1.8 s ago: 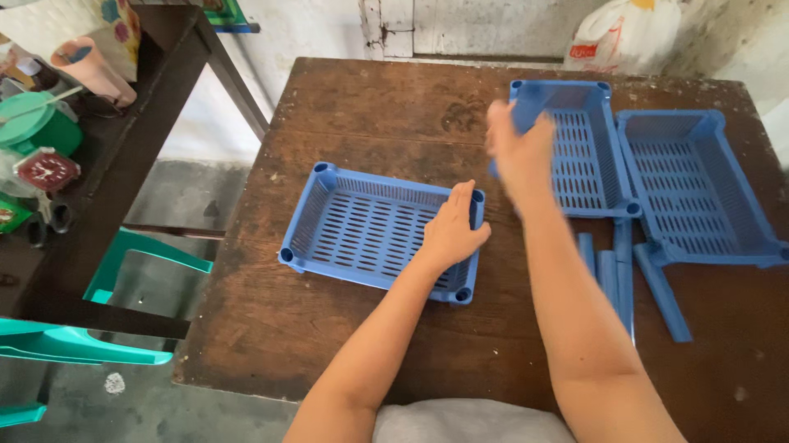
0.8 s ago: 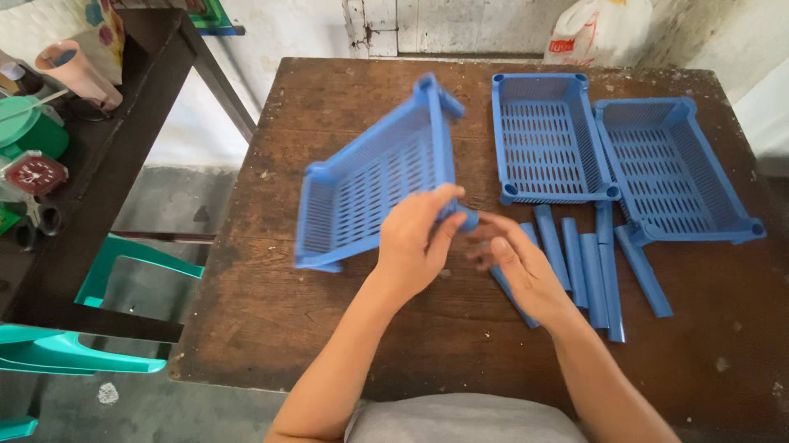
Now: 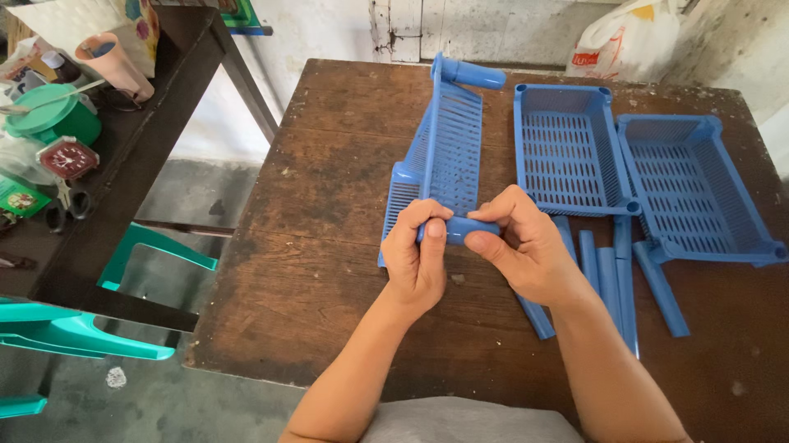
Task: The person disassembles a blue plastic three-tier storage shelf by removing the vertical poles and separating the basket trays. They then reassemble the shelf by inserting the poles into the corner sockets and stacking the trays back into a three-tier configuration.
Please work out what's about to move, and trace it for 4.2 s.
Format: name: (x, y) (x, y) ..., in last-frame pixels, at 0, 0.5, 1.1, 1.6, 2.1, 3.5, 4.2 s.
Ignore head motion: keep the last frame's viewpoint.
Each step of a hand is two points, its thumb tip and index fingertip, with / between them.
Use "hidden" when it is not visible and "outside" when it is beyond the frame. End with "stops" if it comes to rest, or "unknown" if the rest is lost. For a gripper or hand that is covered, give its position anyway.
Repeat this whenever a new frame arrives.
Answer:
blue plastic basket tray: (438, 154) (447, 149) (445, 149) (442, 148) (445, 157) (382, 166) (438, 145)
short blue plastic foot: (475, 230) (466, 226) (462, 226) (463, 227) (472, 236) (450, 260) hidden
short blue plastic foot: (481, 76) (488, 80) (485, 79) (477, 75) (487, 74) (462, 177) hidden
short blue plastic foot: hidden hidden hidden hidden hidden (352, 53) (442, 49)
left hand: (438, 221)/(442, 211) (425, 212)/(433, 206) (426, 211)/(434, 206) (425, 217)/(431, 207) (433, 222)/(438, 214) (276, 156)/(281, 139) (417, 193)/(422, 201)
right hand: (474, 239)/(479, 222) (459, 235)/(466, 214) (464, 239)/(462, 215) (467, 236)/(467, 217) (474, 244)/(472, 226) (451, 263)/(457, 249) (438, 228)/(448, 220)

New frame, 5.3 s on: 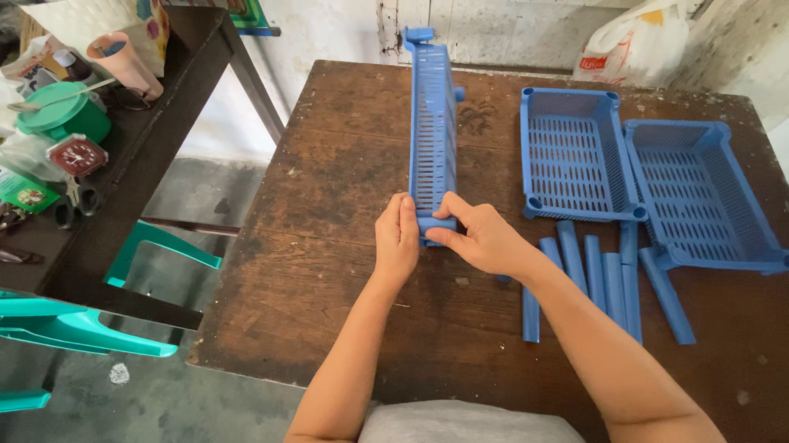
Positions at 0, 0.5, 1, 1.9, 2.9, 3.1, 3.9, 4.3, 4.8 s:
blue plastic basket tray: (433, 141) (428, 163) (417, 146) (414, 144) (432, 156) (433, 157) (432, 169) (421, 172) (392, 178)
short blue plastic foot: (459, 95) (465, 128) (453, 147) hidden hidden hidden (459, 151) (455, 151) (469, 143)
short blue plastic foot: (440, 225) (446, 259) (438, 226) (451, 218) (508, 241) stops
short blue plastic foot: (420, 34) hidden hidden (422, 77) (463, 155) (460, 160) (425, 228) (444, 224) (492, 227)
left hand: (407, 198)/(420, 200) (384, 186)/(398, 206) (408, 202)/(419, 192) (382, 191)/(391, 206) (409, 234)/(410, 238) (419, 240)/(413, 226) (388, 203)/(403, 207) (370, 204)/(385, 206) (303, 209)/(330, 210)
right hand: (432, 234)/(444, 221) (444, 243)/(468, 223) (440, 239)/(446, 222) (440, 236)/(445, 217) (489, 162)/(484, 133) (440, 168)/(453, 153) (416, 237)/(428, 227) (433, 229)/(441, 225) (496, 230)/(496, 217)

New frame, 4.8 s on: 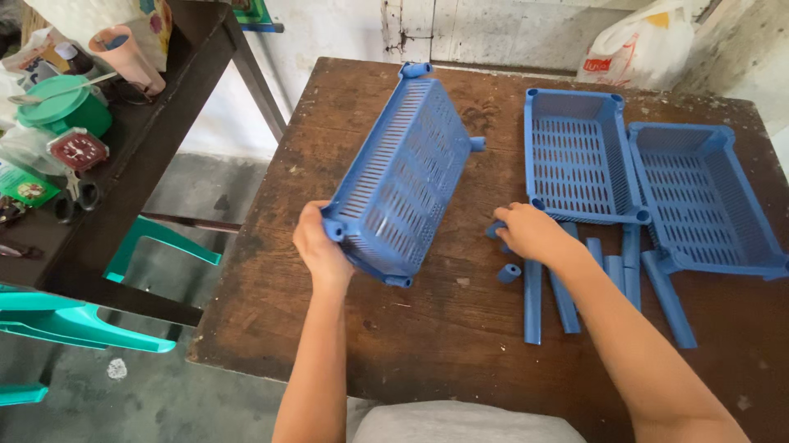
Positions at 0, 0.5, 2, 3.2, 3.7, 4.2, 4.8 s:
blue plastic basket tray: (397, 178) (405, 194) (451, 122) (421, 149) (398, 190) (414, 178) (426, 156)
blue plastic basket tray: (581, 156) (581, 156) (581, 156) (581, 156) (581, 156) (585, 159) (585, 106)
short blue plastic foot: (476, 144) (509, 159) (461, 219) (542, 235) stops
left hand: (308, 208)/(335, 210) (293, 209)/(313, 208) (436, 195)/(436, 206) (429, 241)/(415, 245) (430, 264)/(416, 271) (454, 240)/(440, 240) (420, 222)/(426, 212)
right hand: (501, 232)/(501, 219) (508, 184)/(504, 144) (451, 227)/(457, 217) (545, 238)/(548, 222) (539, 225)/(542, 212) (589, 228)/(579, 206) (615, 202)/(606, 188)

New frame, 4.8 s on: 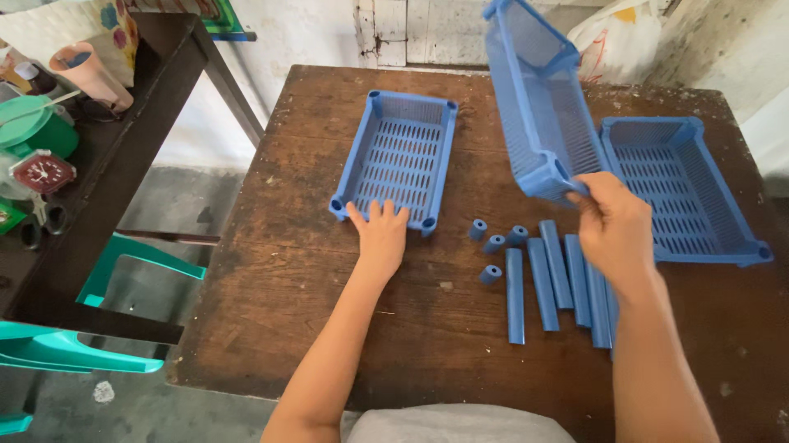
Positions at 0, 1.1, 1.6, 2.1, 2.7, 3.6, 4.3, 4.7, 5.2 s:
blue plastic basket tray: (397, 160) (405, 143) (405, 143) (462, 112) (530, 133) stops
blue plastic basket tray: (542, 105) (344, 266) (339, 283) (288, 222) (403, 168) (419, 159) (419, 159) (422, 184) (408, 182)
short blue plastic foot: (489, 274) (489, 274) (489, 274) (489, 274) (489, 274) (449, 235) (447, 238) (416, 258) (400, 271)
short blue plastic foot: (517, 235) (517, 235) (517, 235) (517, 235) (517, 235) (517, 235) (517, 235) (519, 218) (522, 198)
left hand: (396, 227)/(401, 216) (224, 290)/(226, 286) (235, 304)/(254, 291) (176, 304)/(193, 286) (383, 208)/(382, 193) (415, 223)/(418, 206) (415, 229)/(418, 203) (379, 238)/(387, 215) (362, 262)/(364, 228)
right hand: (582, 197)/(572, 185) (448, 198)/(434, 178) (469, 228)/(465, 201) (491, 162)/(481, 148) (525, 234)/(526, 220) (460, 240)/(462, 223) (453, 244)/(456, 226) (518, 225)/(518, 204) (525, 200)/(528, 185)

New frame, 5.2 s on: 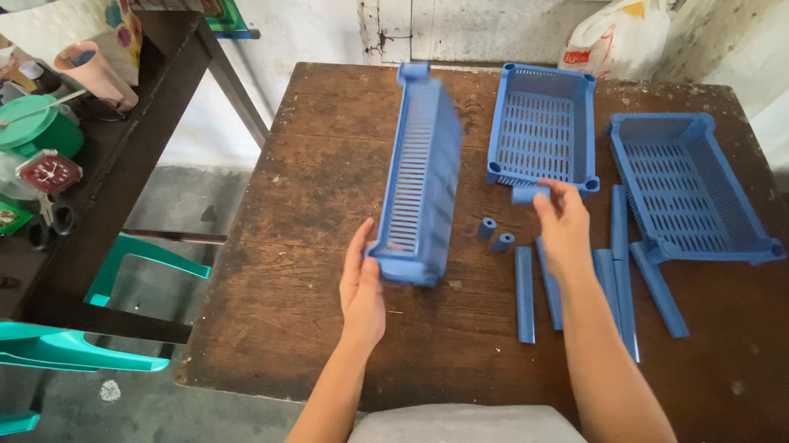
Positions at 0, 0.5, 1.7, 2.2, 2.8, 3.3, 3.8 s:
blue plastic basket tray: (417, 178) (373, 179) (426, 153) (411, 162) (412, 155) (416, 155) (429, 169)
short blue plastic foot: (408, 268) (430, 298) hidden hidden hidden hidden hidden
short blue plastic foot: (530, 194) (449, 219) (461, 203) (455, 206) (463, 213) (419, 258) (423, 277)
left hand: (371, 259)/(371, 226) (417, 252)/(399, 208) (411, 212)/(394, 168) (416, 227)/(402, 179) (407, 228)/(408, 184) (405, 217)/(404, 194) (408, 247)/(408, 206)
right hand: (533, 197)/(536, 182) (458, 218)/(458, 202) (474, 211)/(481, 190) (466, 216)/(476, 193) (468, 228)/(483, 205) (459, 266)/(450, 239) (506, 248)/(514, 235)

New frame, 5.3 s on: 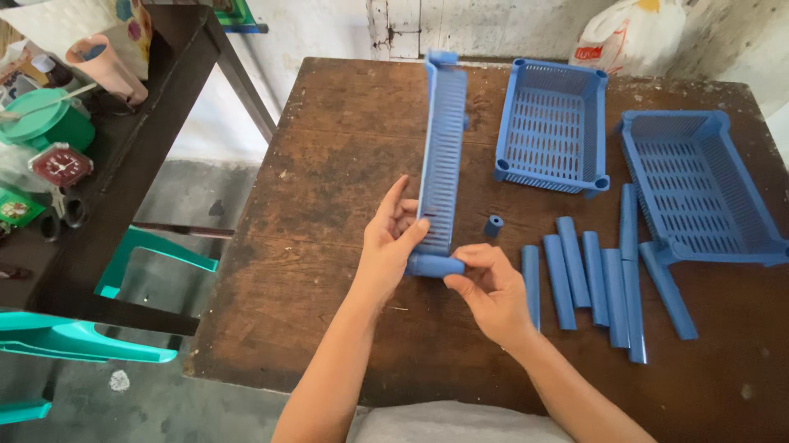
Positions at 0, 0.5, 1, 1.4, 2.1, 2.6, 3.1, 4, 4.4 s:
blue plastic basket tray: (441, 160) (465, 152) (489, 171) (496, 170) (498, 161) (422, 202) (423, 234) (453, 221) (453, 223)
long blue plastic pole: (530, 288) (530, 288) (530, 288) (530, 288) (530, 288) (530, 288) (530, 288) (639, 283) (627, 264)
short blue plastic foot: hidden (529, 53) (553, 88) (573, 104) (550, 91) (502, 97) hidden hidden hidden
short blue plastic foot: (444, 266) (435, 282) (451, 289) (444, 290) hidden hidden (344, 295) (370, 273) (370, 277)
short blue plastic foot: (493, 226) (489, 216) (551, 197) (537, 207) (505, 231) (540, 251) hidden hidden hidden
left hand: (426, 219)/(406, 176) (421, 258)/(420, 230) (449, 274)/(430, 230) (444, 216)/(436, 175) (457, 235)/(451, 196) (491, 263)/(518, 235) (501, 295)/(528, 281) (490, 283)/(509, 259) (487, 285)/(509, 263)
right hand: (450, 280)/(460, 260) (491, 242)/(488, 214) (546, 188)/(547, 178) (527, 213)/(535, 189) (491, 240)/(505, 209) (561, 266)/(543, 176) (511, 254)/(517, 230) (596, 280)/(616, 249) (565, 232)/(580, 209)

